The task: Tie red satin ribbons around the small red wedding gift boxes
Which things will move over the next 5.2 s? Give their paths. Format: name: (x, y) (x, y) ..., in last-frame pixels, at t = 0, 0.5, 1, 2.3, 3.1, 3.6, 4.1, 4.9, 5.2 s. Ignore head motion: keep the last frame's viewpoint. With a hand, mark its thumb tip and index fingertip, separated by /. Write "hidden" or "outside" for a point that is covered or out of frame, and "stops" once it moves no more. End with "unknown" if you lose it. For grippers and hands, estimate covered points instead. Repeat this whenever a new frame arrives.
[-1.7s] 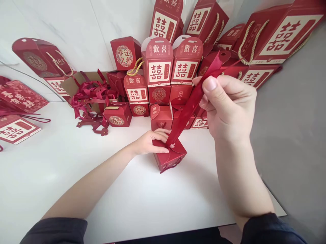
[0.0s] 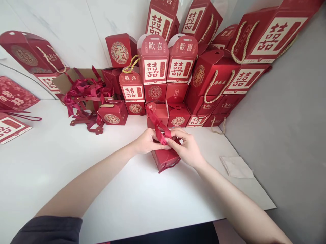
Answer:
red satin ribbon: (161, 133) (193, 133) (156, 150) (164, 152) (170, 157) (168, 158) stops
left hand: (171, 149)/(171, 148) (171, 142)/(174, 145) (168, 148)/(166, 151) (165, 150)/(168, 152) (163, 146)/(164, 149) (161, 147)/(163, 149) (161, 146)/(161, 148) (161, 146)/(162, 147) (163, 146)/(164, 147)
right hand: (168, 141)/(164, 141) (215, 123)/(212, 130) (118, 176)/(120, 175) (171, 159)/(173, 159) (169, 146)/(164, 147) (171, 144)/(166, 144) (173, 142)/(168, 143) (172, 144)/(168, 144) (171, 144)/(167, 144)

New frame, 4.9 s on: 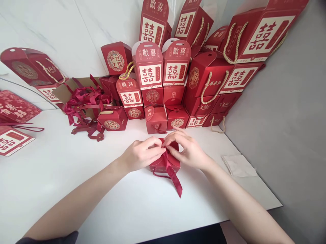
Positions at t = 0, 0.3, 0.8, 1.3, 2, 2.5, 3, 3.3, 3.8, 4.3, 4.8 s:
red satin ribbon: (168, 160) (167, 159) (167, 160) (168, 160) (182, 147) (181, 151) (169, 151) (172, 146) (173, 147) (164, 147) (163, 149)
left hand: (161, 149)/(162, 151) (163, 150)/(164, 150) (163, 150)/(164, 150) (164, 150)/(164, 151) (164, 149)/(163, 151) (163, 150)/(165, 151) (163, 149)/(166, 150) (161, 150)/(167, 151) (164, 151)/(167, 148) (157, 146)/(153, 142) (151, 171)/(155, 134)
right hand: (171, 147)/(168, 147) (171, 147)/(167, 147) (175, 147)/(168, 141) (174, 150)/(166, 139) (197, 136)/(191, 120) (181, 145)/(183, 156) (173, 150)/(172, 151) (179, 144)/(174, 145) (175, 145)/(175, 144) (180, 147)/(180, 141) (172, 143)/(169, 137)

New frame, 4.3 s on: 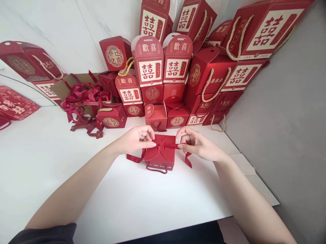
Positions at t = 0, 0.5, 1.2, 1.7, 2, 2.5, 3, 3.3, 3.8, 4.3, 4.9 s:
red satin ribbon: (163, 146) (162, 147) (160, 147) (160, 149) (160, 152) (164, 149) (163, 147) (156, 150) (160, 148) (159, 150) (160, 147)
left hand: (156, 144)/(152, 140) (150, 169)/(154, 132) (148, 146)/(138, 151) (145, 151)/(141, 156) (141, 160)/(140, 158) (161, 145)/(160, 148) (164, 150)/(167, 145) (164, 156)/(167, 149) (164, 147)/(158, 145) (163, 147)/(156, 147) (160, 149)/(163, 142)
right hand: (179, 145)/(179, 139) (171, 142)/(169, 135) (175, 138)/(180, 145) (176, 149)/(184, 155) (176, 150)/(182, 156) (178, 148)/(183, 155) (174, 148)/(168, 150) (164, 148)/(156, 146) (166, 142)/(166, 145) (164, 148)/(164, 149) (166, 150)/(167, 148)

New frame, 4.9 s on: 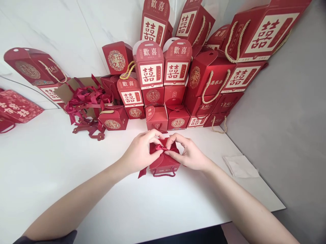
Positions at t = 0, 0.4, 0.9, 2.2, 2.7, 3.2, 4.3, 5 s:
left hand: (162, 151)/(164, 143) (160, 151)/(162, 154) (164, 155)/(155, 155) (150, 154)/(155, 158) (149, 150)/(157, 152) (148, 153)/(155, 157) (158, 148)/(149, 153) (158, 144)/(144, 150)
right hand: (167, 152)/(168, 149) (166, 149)/(164, 150) (167, 151)/(166, 151) (172, 146)/(174, 148) (172, 146)/(175, 149) (172, 146)/(175, 149) (172, 142)/(175, 153) (175, 142)/(180, 152)

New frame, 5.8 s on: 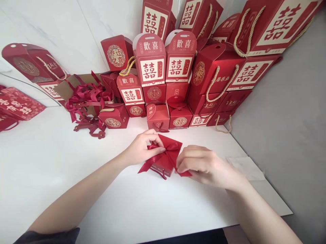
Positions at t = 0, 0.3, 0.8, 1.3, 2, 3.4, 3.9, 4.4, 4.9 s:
left hand: (166, 148)/(162, 150) (167, 148)/(163, 150) (165, 154)/(161, 147) (158, 151)/(144, 151) (158, 160)/(148, 154) (161, 155)/(145, 155) (152, 149)/(143, 153) (158, 147)/(145, 153) (164, 151)/(141, 146)
right hand: (183, 168)/(182, 178) (178, 179)/(178, 188) (171, 145)/(174, 149) (171, 146)/(179, 157) (170, 145)/(179, 155) (171, 132)/(170, 146) (171, 141)/(177, 151) (175, 158)/(180, 154) (183, 175)/(184, 181)

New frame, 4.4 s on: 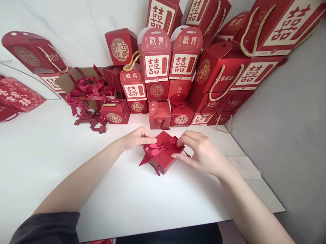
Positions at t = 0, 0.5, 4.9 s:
small red gift box with cord handle: (164, 152) (164, 153) outside
red satin ribbon: (164, 147) (165, 148) outside
left hand: (159, 142)/(146, 148) (165, 147)/(143, 142) (105, 112)/(105, 109)
right hand: (176, 153)/(181, 150) (184, 170)/(184, 176) unknown

